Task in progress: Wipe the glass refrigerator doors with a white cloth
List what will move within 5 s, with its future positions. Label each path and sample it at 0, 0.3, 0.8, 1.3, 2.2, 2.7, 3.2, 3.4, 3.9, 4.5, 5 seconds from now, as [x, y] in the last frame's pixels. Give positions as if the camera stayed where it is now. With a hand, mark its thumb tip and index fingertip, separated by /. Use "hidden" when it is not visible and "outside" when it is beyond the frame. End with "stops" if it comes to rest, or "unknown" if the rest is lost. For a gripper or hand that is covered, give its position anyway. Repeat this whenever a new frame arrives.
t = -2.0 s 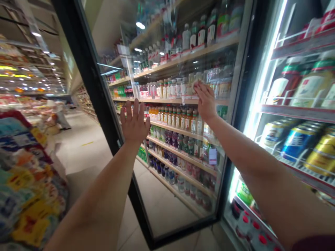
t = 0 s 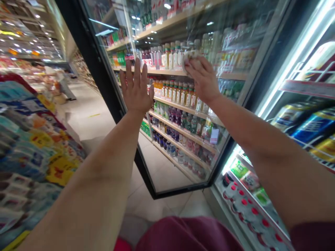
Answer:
white cloth: [191, 59] [194, 51] [184, 65] [184, 68] [191, 53] [169, 53] [171, 57] [188, 45] [177, 58] [188, 53] [182, 61]
right hand: [192, 74]/[182, 68] [193, 71]/[184, 62] [188, 78]/[179, 69] [188, 82]/[178, 75] [191, 75]/[183, 61] [170, 80]/[163, 59] [175, 81]/[166, 66] [184, 69]/[180, 52] [176, 85]/[169, 68] [185, 77]/[178, 59] [180, 82]/[173, 67]

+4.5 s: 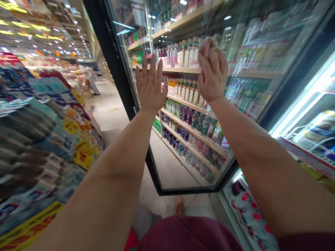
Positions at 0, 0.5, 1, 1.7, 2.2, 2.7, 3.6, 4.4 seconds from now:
white cloth: [208, 46] [199, 56] [191, 66] [211, 57] [192, 72] [199, 68] [219, 54] [236, 53]
black-framed glass refrigerator door: [189, 89] [190, 89] [190, 88] [190, 89] [192, 88] [195, 85] [196, 82] [191, 82]
left hand: [169, 82]/[162, 62] [170, 83]/[163, 60] [170, 82]/[162, 61] [169, 83]/[160, 65] [171, 82]/[162, 62] [170, 81]/[162, 60] [170, 81]/[162, 59] [188, 62]/[183, 38]
right hand: [202, 73]/[196, 54] [196, 78]/[190, 62] [193, 87]/[184, 74] [205, 78]/[201, 62] [193, 91]/[183, 80] [200, 87]/[190, 77] [215, 75]/[211, 58] [223, 74]/[227, 53]

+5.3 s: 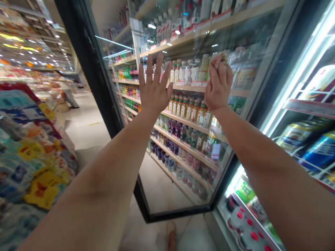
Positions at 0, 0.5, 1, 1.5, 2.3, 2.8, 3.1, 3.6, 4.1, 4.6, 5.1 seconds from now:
white cloth: [218, 61] [201, 75] [191, 91] [200, 67] [204, 66] [201, 67] [189, 73] [197, 61] [190, 74] [182, 86] [193, 71]
black-framed glass refrigerator door: [177, 102] [178, 102] [174, 104] [168, 102] [182, 102] [185, 104] [181, 104] [176, 103] [181, 101] [181, 101] [184, 99]
right hand: [207, 83]/[207, 63] [199, 96]/[195, 79] [193, 106]/[184, 96] [196, 91]/[192, 72] [201, 81]/[196, 60] [203, 82]/[191, 71] [191, 86]/[182, 73] [197, 80]/[192, 62] [189, 91]/[182, 75] [187, 101]/[176, 89] [194, 85]/[183, 72]

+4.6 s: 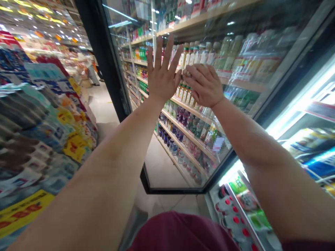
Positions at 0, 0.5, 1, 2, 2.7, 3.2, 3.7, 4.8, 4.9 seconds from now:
white cloth: [188, 74] [200, 59] [199, 36] [189, 57] [207, 40] [232, 43] [224, 44] [199, 78] [198, 74]
left hand: [182, 71]/[183, 46] [182, 71]/[183, 47] [174, 69]/[168, 41] [182, 80]/[174, 54] [172, 68]/[166, 43] [174, 68]/[167, 45] [174, 67]/[166, 46] [177, 66]/[167, 45] [177, 66]/[168, 45]
right hand: [190, 90]/[183, 76] [200, 74]/[191, 59] [199, 59]/[193, 35] [187, 76]/[180, 56] [205, 64]/[202, 42] [224, 60]/[228, 34] [214, 68]/[218, 45] [201, 93]/[190, 83] [202, 86]/[191, 76]

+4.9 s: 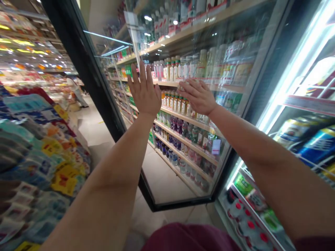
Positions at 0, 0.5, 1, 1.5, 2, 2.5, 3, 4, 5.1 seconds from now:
white cloth: [183, 86] [188, 65] [193, 74] [201, 69] [199, 57] [183, 75] [188, 78] [178, 98] [183, 97]
black-framed glass refrigerator door: [175, 99] [176, 98] [182, 102] [181, 105] stops
left hand: [161, 84]/[149, 66] [161, 84]/[148, 67] [169, 91]/[155, 75] [157, 109]/[142, 94] stops
right hand: [188, 97]/[176, 89] [190, 82]/[181, 68] [194, 88]/[186, 74] [198, 87]/[192, 69] [195, 82]/[184, 62] [185, 94]/[175, 79] [189, 95]/[179, 79] [186, 110]/[171, 101] [190, 115]/[179, 102]

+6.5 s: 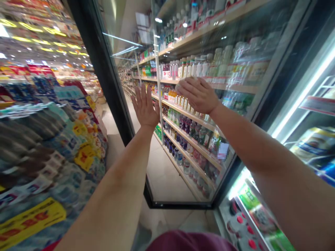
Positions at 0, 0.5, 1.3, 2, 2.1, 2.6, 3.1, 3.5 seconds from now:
white cloth: [181, 88] [188, 79] [183, 90] [200, 78] [186, 90] [184, 93] [182, 95] [177, 115]
black-framed glass refrigerator door: [184, 100] [184, 102] [179, 101] [181, 101] [180, 99] [177, 97] [179, 99] [180, 100]
left hand: [160, 101]/[150, 87] [159, 102]/[149, 88] [159, 103]/[147, 87] [159, 103]/[148, 87] [159, 103]/[148, 87] [159, 103]/[148, 85] [157, 125]/[151, 112] [157, 125]/[152, 112]
right hand: [188, 98]/[177, 88] [193, 91]/[186, 76] [190, 101]/[177, 91] [200, 92]/[196, 75] [190, 102]/[180, 91] [188, 104]/[177, 95] [187, 104]/[177, 95] [183, 123]/[173, 121]

